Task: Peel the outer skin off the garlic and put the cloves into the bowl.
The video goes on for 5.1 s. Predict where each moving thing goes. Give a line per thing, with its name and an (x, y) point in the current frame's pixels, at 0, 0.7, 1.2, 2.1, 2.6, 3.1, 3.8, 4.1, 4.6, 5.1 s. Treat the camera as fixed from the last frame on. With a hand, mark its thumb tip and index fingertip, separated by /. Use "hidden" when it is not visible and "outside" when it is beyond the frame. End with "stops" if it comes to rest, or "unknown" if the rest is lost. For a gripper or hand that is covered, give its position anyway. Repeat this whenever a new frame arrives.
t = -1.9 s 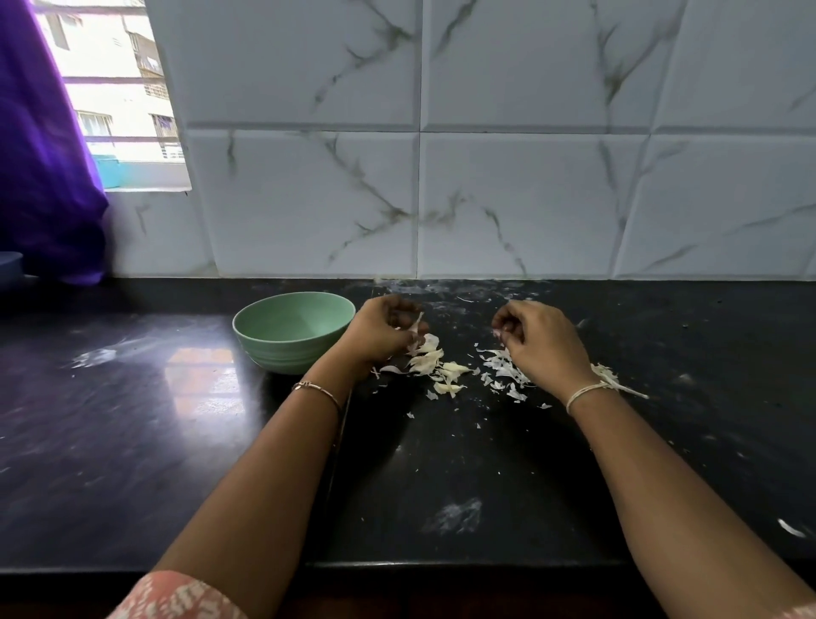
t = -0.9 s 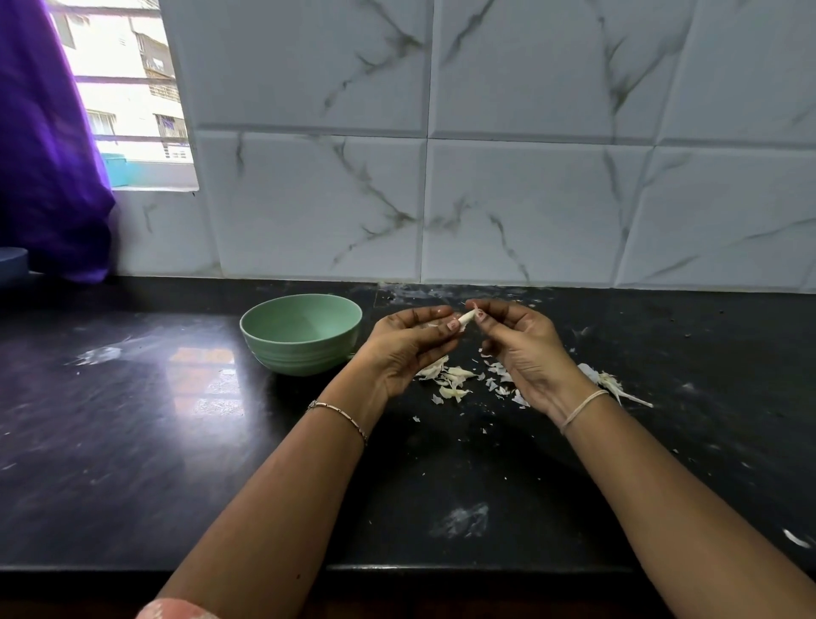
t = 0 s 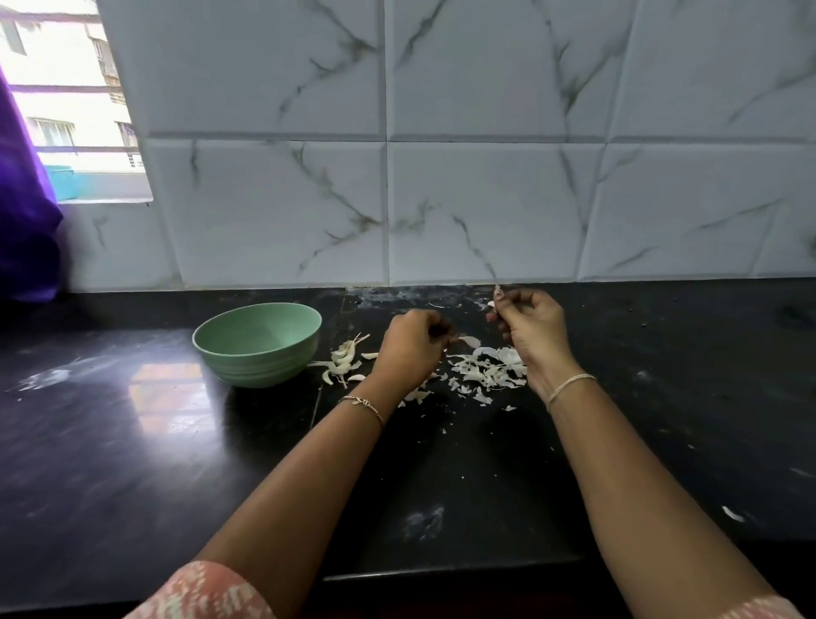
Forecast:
garlic clove: (497, 292) (443, 380) (415, 411) (435, 322) (438, 326) (444, 319) (445, 319) (443, 320) (440, 314) (447, 326)
left hand: (453, 338)/(450, 330) (394, 326)/(384, 338) (378, 351)/(374, 357) (435, 326)/(431, 322) (428, 329)/(440, 320) (442, 323)/(445, 315) (437, 318)/(439, 311) (440, 316)/(440, 312) (436, 317)/(436, 312) (443, 317)/(442, 318)
right hand: (494, 293)/(500, 296) (448, 372)/(446, 374) (408, 406)/(414, 409) (431, 327)/(428, 341) (469, 316)/(456, 313) (443, 317)/(448, 322) (445, 322)/(445, 319) (457, 320)/(456, 320) (475, 355)/(488, 351) (446, 330)/(451, 329)

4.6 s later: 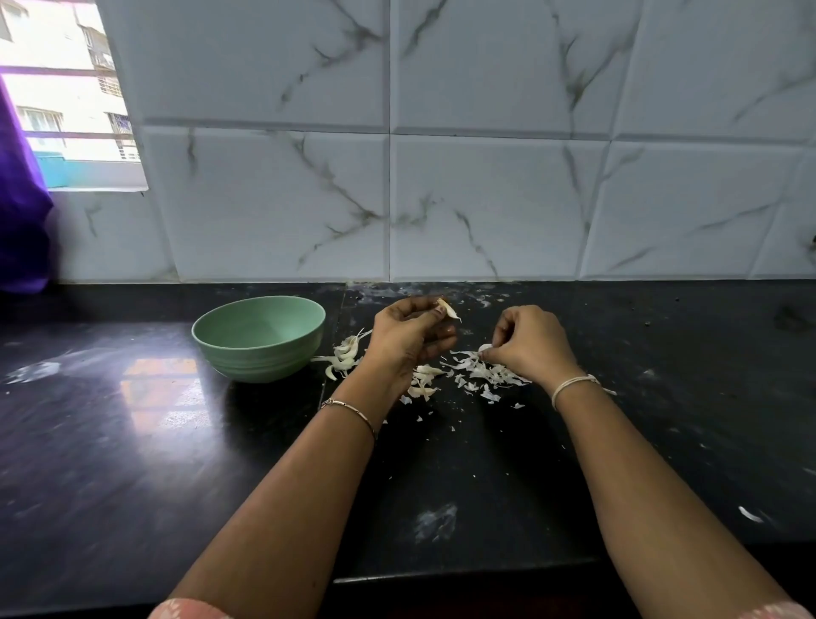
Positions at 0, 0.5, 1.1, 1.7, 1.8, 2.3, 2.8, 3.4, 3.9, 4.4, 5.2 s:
garlic clove: (447, 309) (455, 322) (456, 324) (475, 300) (480, 297) (488, 296) (460, 310) stops
left hand: (444, 313)/(444, 307) (451, 313)/(449, 314) (449, 313)/(451, 313) (451, 325)/(441, 320) (455, 326)/(445, 322) (445, 344)/(474, 333) (455, 316)/(458, 303) (457, 319)/(457, 307) (456, 321)/(455, 313) (454, 317)/(453, 305) (466, 329)/(463, 311)
right hand: (482, 352)/(496, 347) (454, 326)/(458, 324) (458, 317)/(459, 312) (482, 297)/(483, 292) (486, 295)/(489, 289) (489, 296)/(486, 289) (468, 311)/(467, 304) (470, 313)/(468, 310) (471, 320)/(473, 318) (464, 317)/(466, 315) (462, 317)/(466, 312)

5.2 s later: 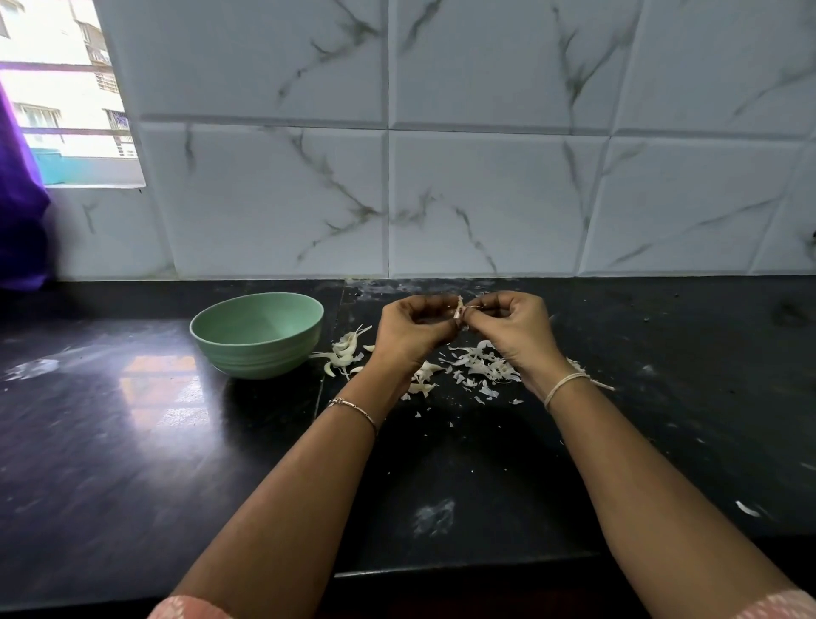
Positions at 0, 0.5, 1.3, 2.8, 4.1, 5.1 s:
garlic clove: (459, 308) (459, 310) (458, 311) (461, 309) (457, 312) (442, 307)
left hand: (464, 325)/(461, 306) (460, 323)/(462, 308) (450, 326)/(452, 311) (455, 319)/(456, 311) (452, 321)/(454, 314) (446, 318)/(444, 300)
right hand: (460, 313)/(464, 307) (461, 316)/(467, 313) (459, 319)/(464, 315) (461, 312)/(464, 310) (465, 316)/(466, 316) (460, 333)/(457, 334)

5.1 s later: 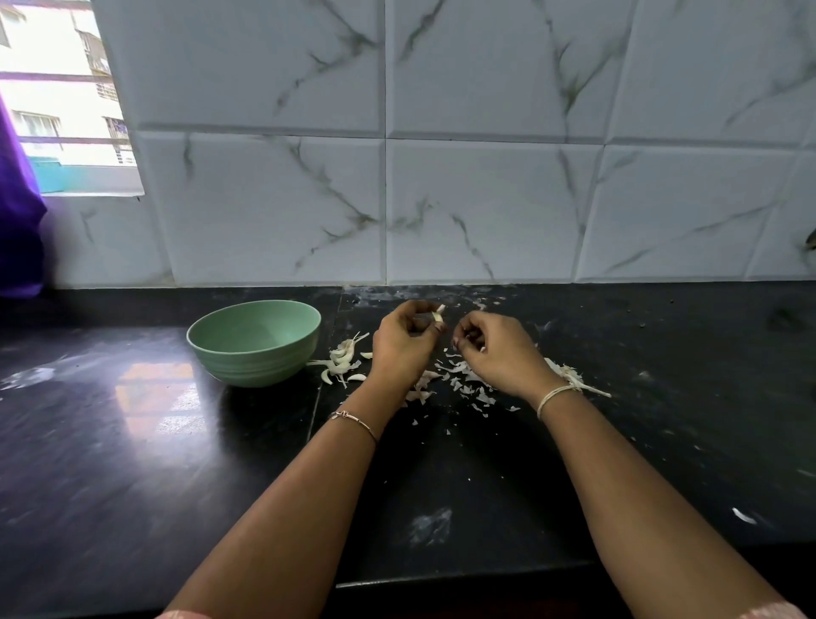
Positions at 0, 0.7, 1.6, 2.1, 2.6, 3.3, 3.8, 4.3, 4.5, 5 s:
garlic clove: (439, 314) (448, 319) (452, 321) (449, 319) (459, 326) (455, 324) (447, 328) (451, 326) stops
left hand: (443, 325)/(441, 308) (447, 323)/(446, 315) (446, 327)/(450, 322) (440, 317)/(443, 322) (452, 329)/(455, 324) (449, 334)/(450, 327) (452, 339)/(446, 327) (452, 331)/(455, 324) (454, 329)/(455, 321) (454, 326)/(457, 316)
right hand: (457, 340)/(454, 341) (452, 319)/(460, 307) (472, 341)/(484, 340) (456, 327)/(452, 319) (467, 328)/(466, 330) (470, 316)/(464, 321) (474, 325)/(466, 314) (454, 333)/(457, 332) (455, 331)/(464, 329) (459, 327)/(463, 326)

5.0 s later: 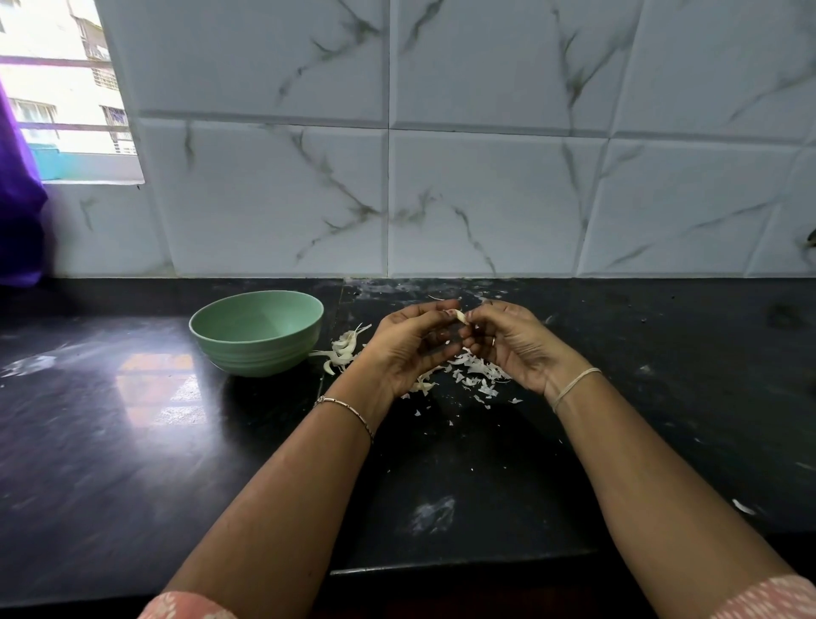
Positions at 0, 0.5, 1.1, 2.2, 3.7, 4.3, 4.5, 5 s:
left hand: (457, 317)/(461, 308) (459, 319)/(461, 309) (459, 317)/(461, 309) (447, 315)/(449, 307) (449, 325)/(443, 310) (451, 330)/(454, 321) stops
right hand: (462, 319)/(467, 317) (463, 325)/(471, 322) (463, 323)/(471, 321) (456, 316)/(463, 315) (457, 329)/(460, 320) (457, 332)/(457, 331) stops

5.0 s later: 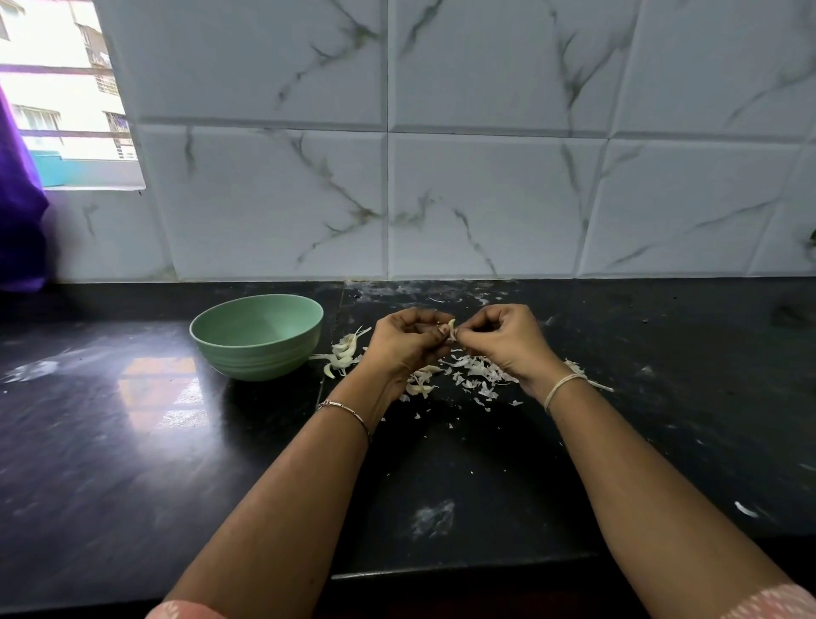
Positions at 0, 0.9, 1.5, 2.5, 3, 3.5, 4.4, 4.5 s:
garlic clove: (451, 328) (453, 326) (452, 325) (450, 319) (450, 327) (436, 316) (451, 319) (456, 319)
left hand: (449, 335)/(451, 325) (453, 333)/(454, 322) (454, 332)/(456, 320) (454, 326)/(449, 319) (456, 333)/(450, 321) (434, 314)/(428, 304) (453, 321)/(448, 314) (453, 321)/(448, 315)
right hand: (455, 337)/(458, 337) (453, 332)/(462, 328) (455, 330)/(463, 326) (452, 325)/(456, 323) (455, 327)/(454, 324) (473, 330)/(471, 330) (452, 325)/(454, 321) (453, 325)/(455, 319)

